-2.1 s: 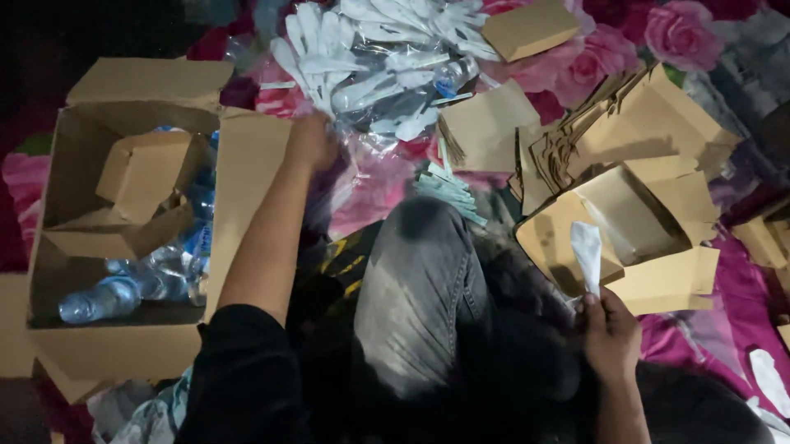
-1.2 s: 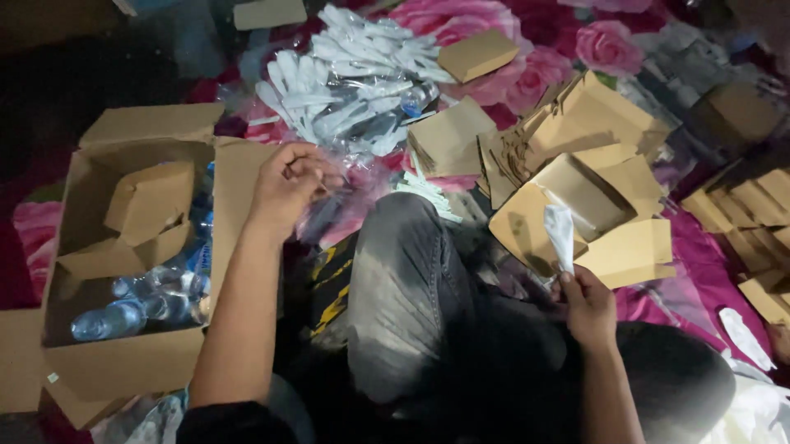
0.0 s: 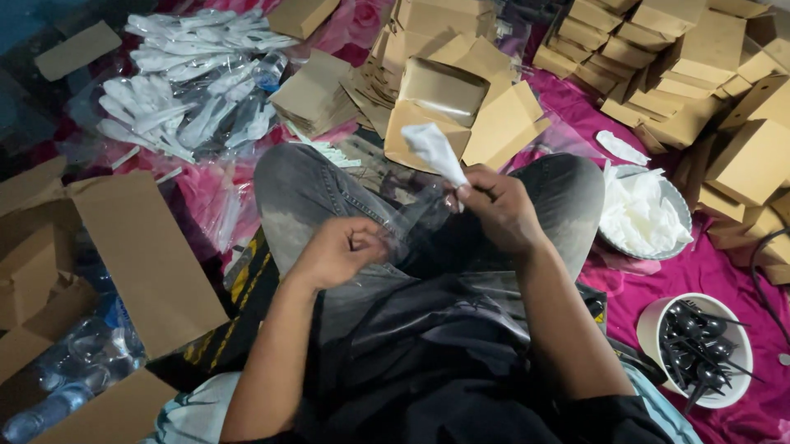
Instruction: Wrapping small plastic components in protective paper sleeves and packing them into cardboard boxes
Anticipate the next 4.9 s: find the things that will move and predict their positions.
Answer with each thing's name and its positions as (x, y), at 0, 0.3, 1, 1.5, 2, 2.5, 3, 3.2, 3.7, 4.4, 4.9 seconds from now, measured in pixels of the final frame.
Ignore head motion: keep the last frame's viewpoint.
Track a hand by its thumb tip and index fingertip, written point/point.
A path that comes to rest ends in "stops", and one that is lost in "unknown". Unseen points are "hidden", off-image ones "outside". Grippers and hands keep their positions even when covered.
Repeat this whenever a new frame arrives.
white tissue-wrapped spoon: (437, 153) (439, 197) (404, 225) (405, 221) (403, 225) (391, 222) (378, 210) (387, 199) (387, 201) (364, 213) (219, 159)
clear plastic sleeve: (417, 218) (318, 196) (301, 190) (322, 190) (329, 192) (368, 205) (362, 194) (378, 189) (391, 197) (371, 211) (226, 156)
left hand: (381, 250)/(385, 230) (327, 189)/(320, 187) (311, 191)/(297, 195) (332, 195)/(316, 199) (354, 203)/(334, 200) (381, 216)/(364, 207) (376, 210)/(357, 203) (410, 222)/(391, 206) (436, 240)/(425, 229) (415, 239)/(405, 229) (272, 157)/(251, 155)
right hand: (457, 195)/(453, 200) (461, 234)/(458, 239) (434, 257)/(432, 242) (438, 249)/(437, 234) (436, 251)/(435, 239) (430, 258)/(435, 244) (429, 260)/(435, 249) (433, 254)/(441, 241) (443, 245)/(460, 217) (454, 254)/(459, 226) (557, 224)/(575, 188)

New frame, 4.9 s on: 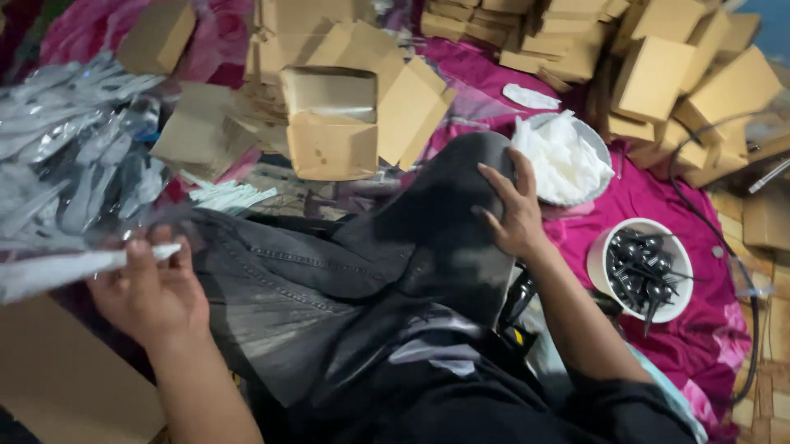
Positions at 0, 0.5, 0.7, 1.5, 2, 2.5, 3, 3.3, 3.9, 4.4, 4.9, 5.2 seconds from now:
white tissue-wrapped spoon: (74, 268) outside (24, 124) (76, 115) (174, 89) (171, 87) (193, 89) (229, 105) (229, 118) (235, 115) (225, 110) (180, 99)
clear plastic sleeve: (81, 260) (1, 101) (29, 118) (81, 109) (178, 83) (175, 82) (196, 83) (232, 99) (233, 112) (242, 111) (233, 105) (184, 93)
pale green toothpick packet: hidden hidden hidden (276, 146) (301, 112) (302, 110) (298, 113) (293, 116) (277, 113) (263, 108) (250, 101) (194, 89)
left hand: (143, 241)/(117, 246) (85, 96)/(73, 93) (92, 104)/(82, 116) (155, 104)/(131, 107) (241, 95)/(220, 86) (238, 92)/(220, 84) (258, 100)/(239, 90) (288, 116)/(272, 111) (290, 125)/(278, 128) (296, 128)/(288, 134) (292, 109)/(287, 115) (244, 89)/(227, 97)
right hand: (478, 206)/(484, 166) (371, 178)/(362, 158) (287, 192)/(289, 190) (300, 154)/(300, 144) (321, 120)/(326, 117) (322, 118)/(328, 115) (318, 120)/(323, 116) (318, 123)/(328, 113) (310, 118)/(323, 101) (311, 120)/(316, 102) (314, 116)/(312, 96) (336, 108)/(335, 91)

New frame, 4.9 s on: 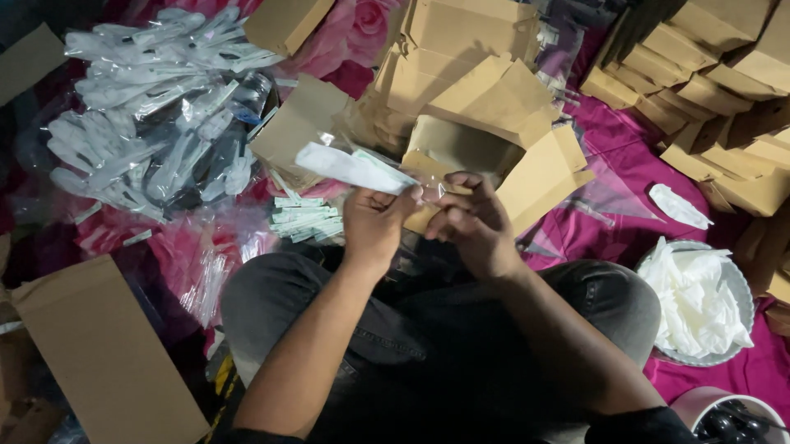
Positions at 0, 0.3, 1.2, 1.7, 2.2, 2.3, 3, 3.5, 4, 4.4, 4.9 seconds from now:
white tissue-wrapped spoon: (353, 169) (312, 152) (9, 379) outside outside outside outside (15, 365) (302, 356) (286, 421) (278, 428)
clear plastic sleeve: (363, 166) (318, 146) (13, 371) outside outside outside (2, 377) (23, 355) (310, 349) (295, 414) (287, 421)
pale green toothpick packet: (383, 166) (330, 143) (38, 360) (19, 372) (12, 379) (10, 380) (19, 366) (35, 346) (324, 350) (310, 407) (312, 416)
thin clear wrapped straw: hidden hidden hidden hidden hidden hidden (198, 292) (195, 334) (430, 384) (435, 424) (427, 410)
left hand: (424, 187)/(416, 191) (385, 164)/(360, 156) (96, 347)/(83, 359) (70, 352)/(66, 362) (54, 370)/(52, 367) (51, 374)/(50, 372) (61, 366)/(50, 369) (94, 344)/(85, 336) (374, 376)/(360, 347) outside/(349, 391) outside/(344, 397)
right hand: (450, 214)/(453, 181) (472, 198)/(477, 175) (189, 288)/(190, 285) (210, 302)/(217, 293) (215, 275)/(212, 270) (230, 272)/(224, 266) (212, 280)/(191, 268) (233, 344)/(216, 335) (449, 417)/(455, 392) outside/(460, 442) (464, 433)/(451, 425)

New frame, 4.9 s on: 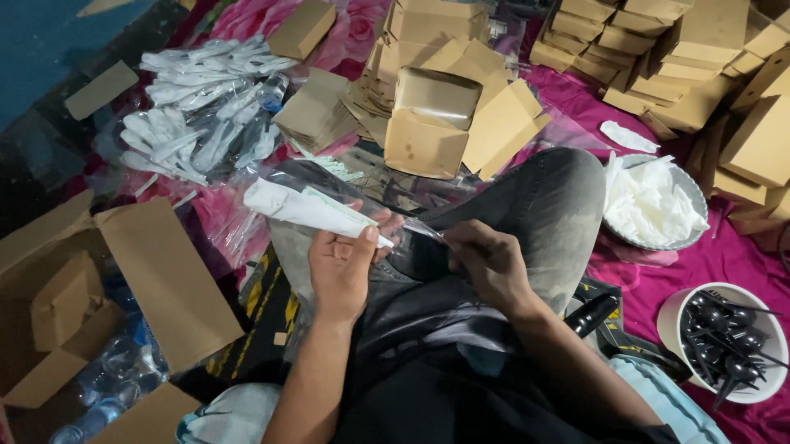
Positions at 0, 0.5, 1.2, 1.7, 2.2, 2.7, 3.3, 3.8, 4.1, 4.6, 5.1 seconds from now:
white tissue-wrapped spoon: (312, 212) (316, 212) (332, 215) (340, 212) (341, 213) (344, 221) (344, 233) (340, 237) (337, 234) (347, 236) (351, 238)
clear plastic sleeve: (318, 207) (322, 207) (340, 211) (347, 208) (347, 209) (353, 218) (351, 230) (349, 235) (345, 231) (354, 233) (361, 235)
pale green toothpick packet: (336, 205) (338, 204) (354, 208) (369, 208) (367, 209) (364, 214) (353, 219) (348, 221) (344, 219) (354, 223) (361, 221)
thin clear wrapped straw: (423, 229) (426, 224) (414, 244) (418, 234) (414, 234) (410, 233) (391, 230) (377, 230) hidden hidden hidden
left hand: (373, 228)/(358, 204) (376, 228)/(362, 203) (389, 232)/(373, 207) (395, 240)/(382, 222) (382, 233)/(373, 224) (389, 237)/(380, 225) (393, 235)/(387, 226) (394, 237)/(386, 223) (394, 235)/(384, 223) (407, 240)/(397, 224) (409, 246)/(402, 232)
right hand: (453, 245)/(442, 237) (458, 240)/(446, 235) (449, 249)/(435, 246) (456, 245)/(443, 243) (460, 244)/(443, 243) (454, 248)/(439, 242) (450, 248)/(433, 241) (441, 253)/(444, 240) (445, 266)/(445, 254) (443, 259)/(447, 248) (441, 257)/(451, 251)

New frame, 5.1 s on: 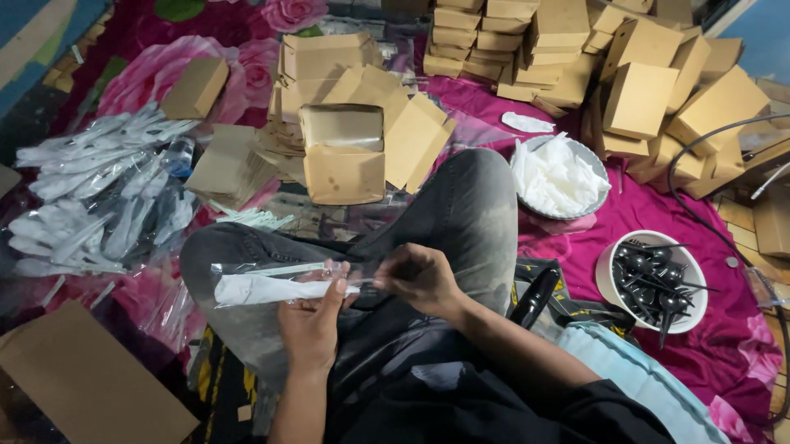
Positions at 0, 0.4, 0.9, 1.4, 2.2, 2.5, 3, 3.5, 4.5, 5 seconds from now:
white tissue-wrapped spoon: (280, 290) (298, 289) (299, 286) (309, 286) (299, 287) (297, 294) (309, 289) (314, 236) (275, 126) (300, 133)
clear plastic sleeve: (290, 284) (305, 283) (307, 280) (315, 282) (306, 282) (302, 289) (313, 284) (320, 230) (279, 122) (303, 130)
pale green toothpick packet: (286, 270) (302, 270) (296, 267) (306, 269) (297, 270) (294, 276) (306, 273) (308, 224) (278, 111) hidden
left hand: (342, 281)/(333, 268) (357, 285)/(346, 264) (357, 286)/(350, 266) (366, 292)/(361, 272) (358, 285)/(353, 270) (351, 283)/(346, 269) (339, 280)/(328, 265) (335, 230)/(325, 215) (324, 115)/(314, 108) (331, 112)/(324, 92)
right hand: (375, 283)/(384, 274) (371, 284)/(384, 266) (374, 288)/(375, 268) (376, 292)/(373, 272) (380, 283)/(378, 267) (370, 300)/(367, 269) (371, 286)/(374, 267) (381, 215)/(389, 212) (328, 110)/(335, 108) (339, 117)/(334, 112)

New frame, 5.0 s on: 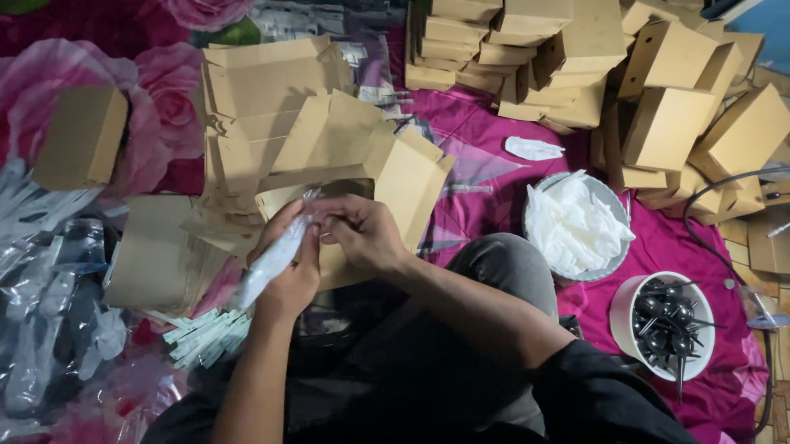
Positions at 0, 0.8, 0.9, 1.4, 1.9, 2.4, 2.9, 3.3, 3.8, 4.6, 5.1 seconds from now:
white tissue-wrapped spoon: (274, 260) (256, 240) (256, 232) (272, 186) (107, 191) (2, 215) (150, 219) (278, 226) (294, 222) (315, 293) (314, 297)
clear plastic sleeve: (276, 255) (261, 238) (259, 231) (276, 186) (114, 187) (12, 207) (157, 218) (282, 226) (294, 222) (316, 293) (315, 297)
open kraft paper box: (323, 234) (323, 234) (323, 234) (323, 234) (323, 234) (318, 244) (340, 301) (334, 316) (334, 316) (340, 309) (342, 313)
left hand: (314, 224)/(301, 201) (306, 236)/(307, 238) (306, 243)/(306, 248) (311, 239)/(288, 219) (187, 233)/(140, 218) (124, 246)/(62, 238) (216, 269)/(176, 247) (317, 277)/(294, 262) (330, 277)/(304, 260) (279, 294)/(282, 281) (280, 296)/(282, 284)
right hand: (324, 218)/(314, 209) (310, 232)/(320, 217) (312, 233)/(318, 227) (326, 226)/(330, 210) (392, 149)/(387, 133) (370, 178)/(359, 173) (351, 256)/(346, 239) (319, 240)/(320, 224) (315, 264)/(316, 227) (331, 280)/(336, 273) (337, 280)/(341, 265)

